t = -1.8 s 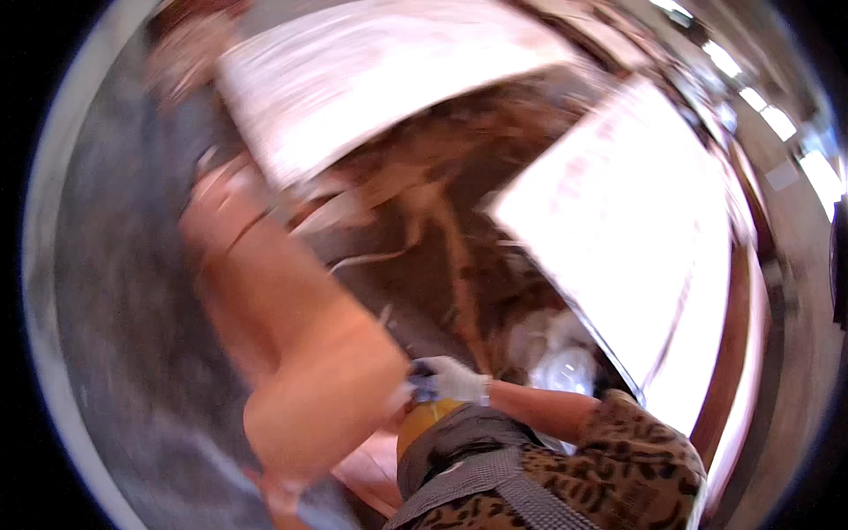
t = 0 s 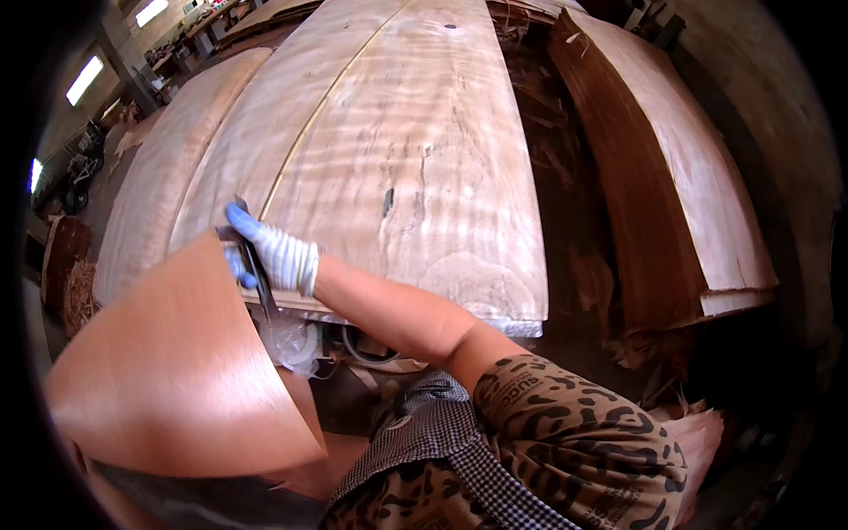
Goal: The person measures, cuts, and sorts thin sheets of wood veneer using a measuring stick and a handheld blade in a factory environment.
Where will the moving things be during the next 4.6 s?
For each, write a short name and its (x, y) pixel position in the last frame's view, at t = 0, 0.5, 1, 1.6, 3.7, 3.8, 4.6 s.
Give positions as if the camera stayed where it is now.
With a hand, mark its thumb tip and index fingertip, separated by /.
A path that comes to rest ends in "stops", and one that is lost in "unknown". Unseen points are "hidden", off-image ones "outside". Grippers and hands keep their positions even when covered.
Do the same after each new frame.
thin reddish wood veneer sheet: (179, 378) (191, 180) (483, 74) (516, 140) (449, 12) (444, 11) (406, 4)
black handheld blade: (258, 272) (300, 70) hidden hidden (464, 7) (465, 12) (440, 48)
left hand: (108, 401)/(102, 387) (113, 313)/(102, 283) (401, 306)/(422, 272) (426, 285)/(432, 280) (457, 26)/(452, 26) (452, 25)/(448, 24) outside
right hand: (223, 215)/(221, 254) outside/(297, 4) outside (580, 10)/(575, 13) (458, 3)/(452, 9) (461, 6)/(453, 12) (432, 33)/(428, 40)

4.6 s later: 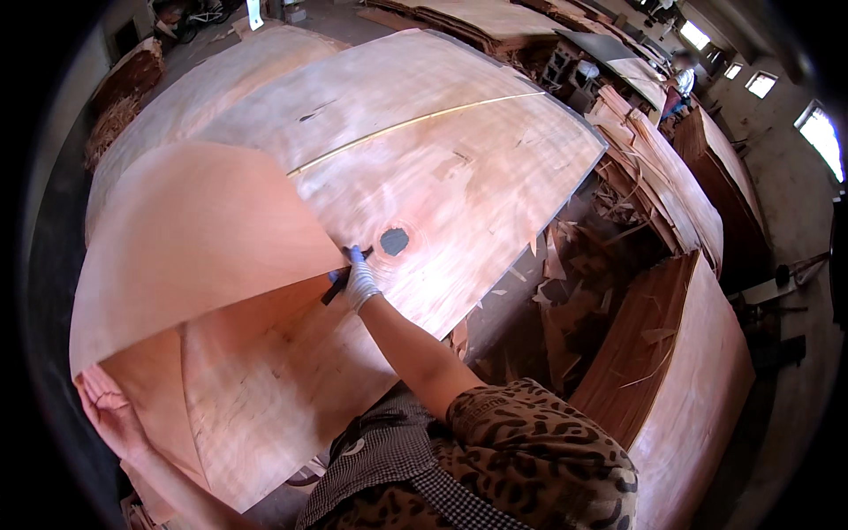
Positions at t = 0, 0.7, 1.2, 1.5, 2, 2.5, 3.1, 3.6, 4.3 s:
thin reddish wood veneer sheet: (199, 245) (337, 178) (318, 302) (294, 296) (241, 333) (236, 358) (242, 369) (316, 304) (253, 367)
black handheld blade: (339, 282) (483, 213) (560, 178) (531, 211) (472, 252) (458, 275) (449, 307) (456, 305) (462, 293)
left hand: (86, 389)/(79, 365) (236, 351)/(244, 356) (335, 367)/(342, 368) (253, 392)/(244, 407) (201, 416)/(187, 437) (232, 461)/(236, 462) (236, 460)/(245, 459) (269, 418)/(270, 419) (261, 451)/(256, 444)
right hand: (357, 243)/(346, 249) (489, 12)/(489, 10) (544, 155)/(540, 155) (514, 195)/(512, 196) (452, 247)/(449, 249) (440, 270)/(442, 270) (425, 291)/(423, 291) (438, 291)/(435, 288) (440, 273)/(437, 274)

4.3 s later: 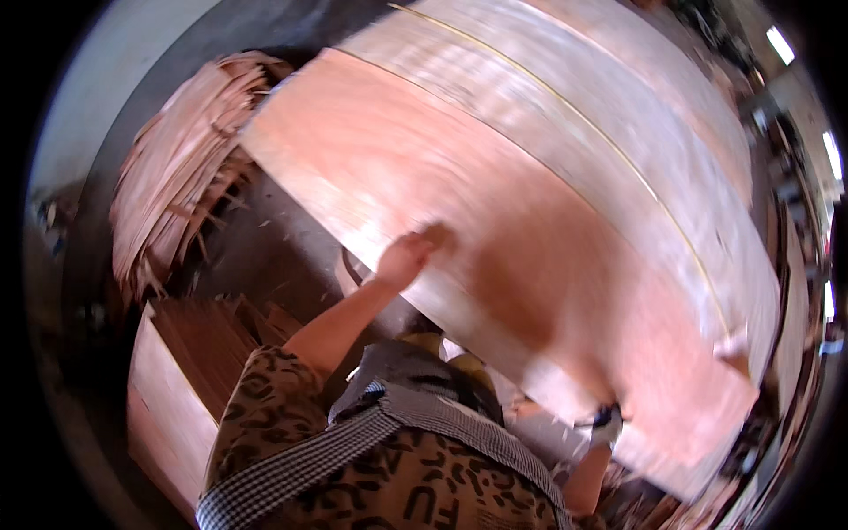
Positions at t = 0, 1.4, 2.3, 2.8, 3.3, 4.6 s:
thin reddish wood veneer sheet: (510, 238) (487, 333) stops
black handheld blade: (599, 423) (368, 78) (467, 144) (618, 249) (621, 255) (464, 351)
left hand: (419, 259)/(426, 252) (340, 74)/(335, 66) (422, 115)/(428, 109) (429, 128)/(437, 115) (599, 255)/(600, 234) (333, 340)/(334, 327)
right hand: (615, 401)/(613, 397) (367, 80)/(375, 80) (470, 146)/(476, 147) (627, 251)/(612, 240) (631, 263)/(625, 258) (466, 356)/(473, 349)

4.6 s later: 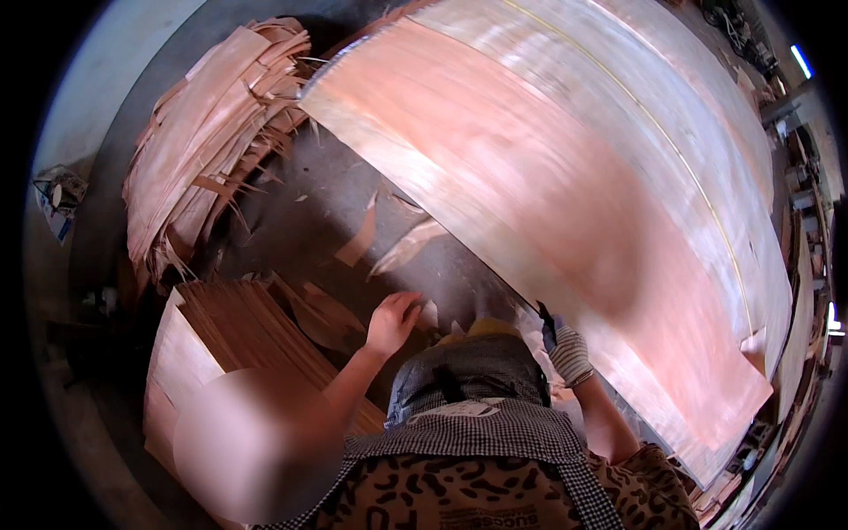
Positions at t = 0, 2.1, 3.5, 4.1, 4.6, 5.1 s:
thin reddish wood veneer sheet: (556, 199) (576, 217) (709, 387) (748, 386) (772, 421) (778, 431)
black handheld blade: (547, 325) (599, 336) (689, 458) (770, 439) hidden (772, 465)
left hand: (419, 310)/(421, 296) (369, 137)/(374, 123) (663, 375)/(673, 359) (653, 365)/(665, 351) (677, 363)/(679, 351) (779, 424)/(780, 423)
right hand: (550, 329)/(555, 323) (603, 348)/(608, 345) (686, 459)/(689, 455) (786, 431)/(785, 426) unknown

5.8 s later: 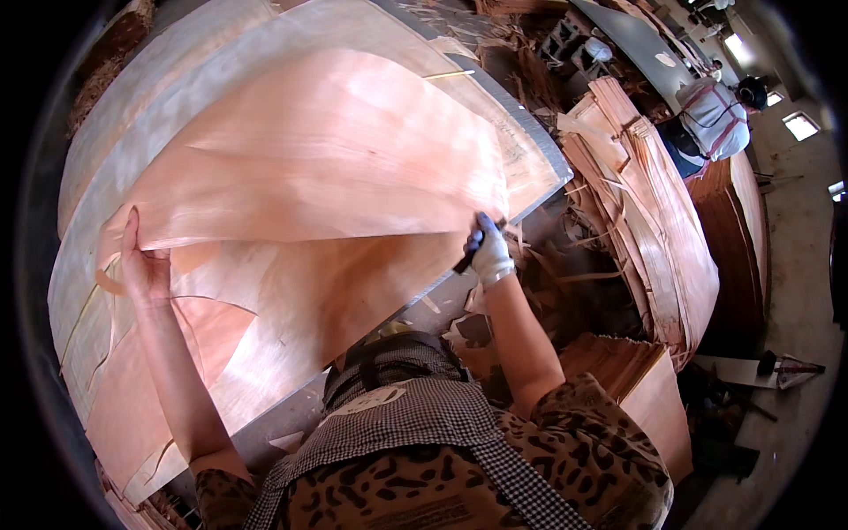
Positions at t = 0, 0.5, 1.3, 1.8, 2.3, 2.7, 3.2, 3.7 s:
thin reddish wood veneer sheet: (318, 159) (292, 122) (385, 190) (396, 192) (394, 183) stops
black handheld blade: (470, 256) (518, 109) (545, 180) (539, 168) (500, 150) (441, 148) (563, 172) (434, 139)
left hand: (131, 215)/(142, 200) (91, 221)/(94, 202) (280, 324)/(286, 319) (318, 332)/(326, 331) (473, 149)/(466, 134) (410, 141)/(400, 124) (421, 140)/(397, 131) (436, 147)/(405, 123)
right hand: (483, 211)/(477, 220) (518, 57)/(519, 64) (530, 160)/(535, 161) (527, 170)/(530, 168) (507, 156)/(504, 151) (446, 145)/(445, 144) (571, 173)/(570, 172) (441, 135)/(438, 132)

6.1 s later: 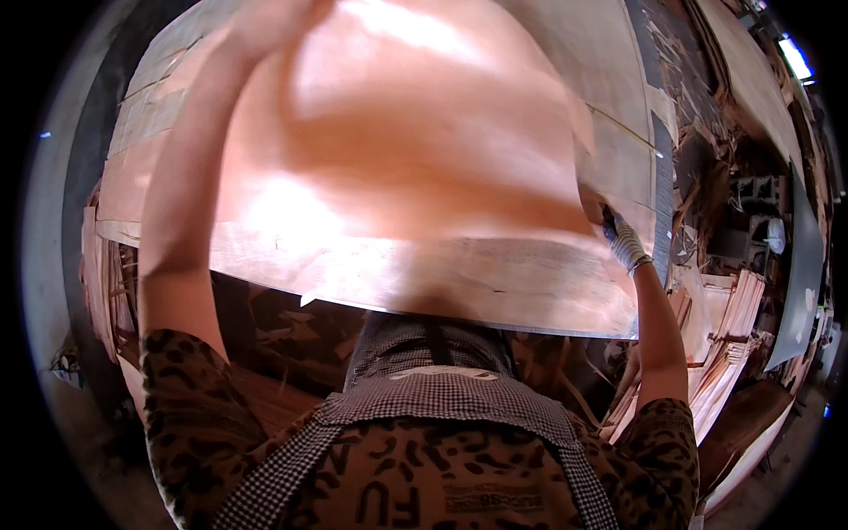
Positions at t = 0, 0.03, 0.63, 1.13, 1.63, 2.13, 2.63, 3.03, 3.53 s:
thin reddish wood veneer sheet: (404, 126) (410, 110) (336, 47) (347, 76) (372, 73) (349, 76) (318, 75) (323, 72) (304, 80)
black handheld blade: (610, 221) (615, 225) (528, 173) (494, 160) (575, 161) (461, 159) (448, 152) (426, 154) (380, 155)
left hand: outside outside outside (354, 165)/(370, 117) (351, 152)/(366, 115) (353, 139)/(360, 117) (335, 141)/(343, 123) (329, 135)/(337, 122) (266, 128)/(276, 113)
right hand: (621, 216)/(610, 207) (624, 217)/(613, 208) (560, 126)/(541, 130) (522, 113)/(500, 125) (556, 146)/(558, 145) (463, 166)/(469, 146) (454, 159)/(458, 146) (436, 158)/(441, 148) (387, 159)/(388, 152)

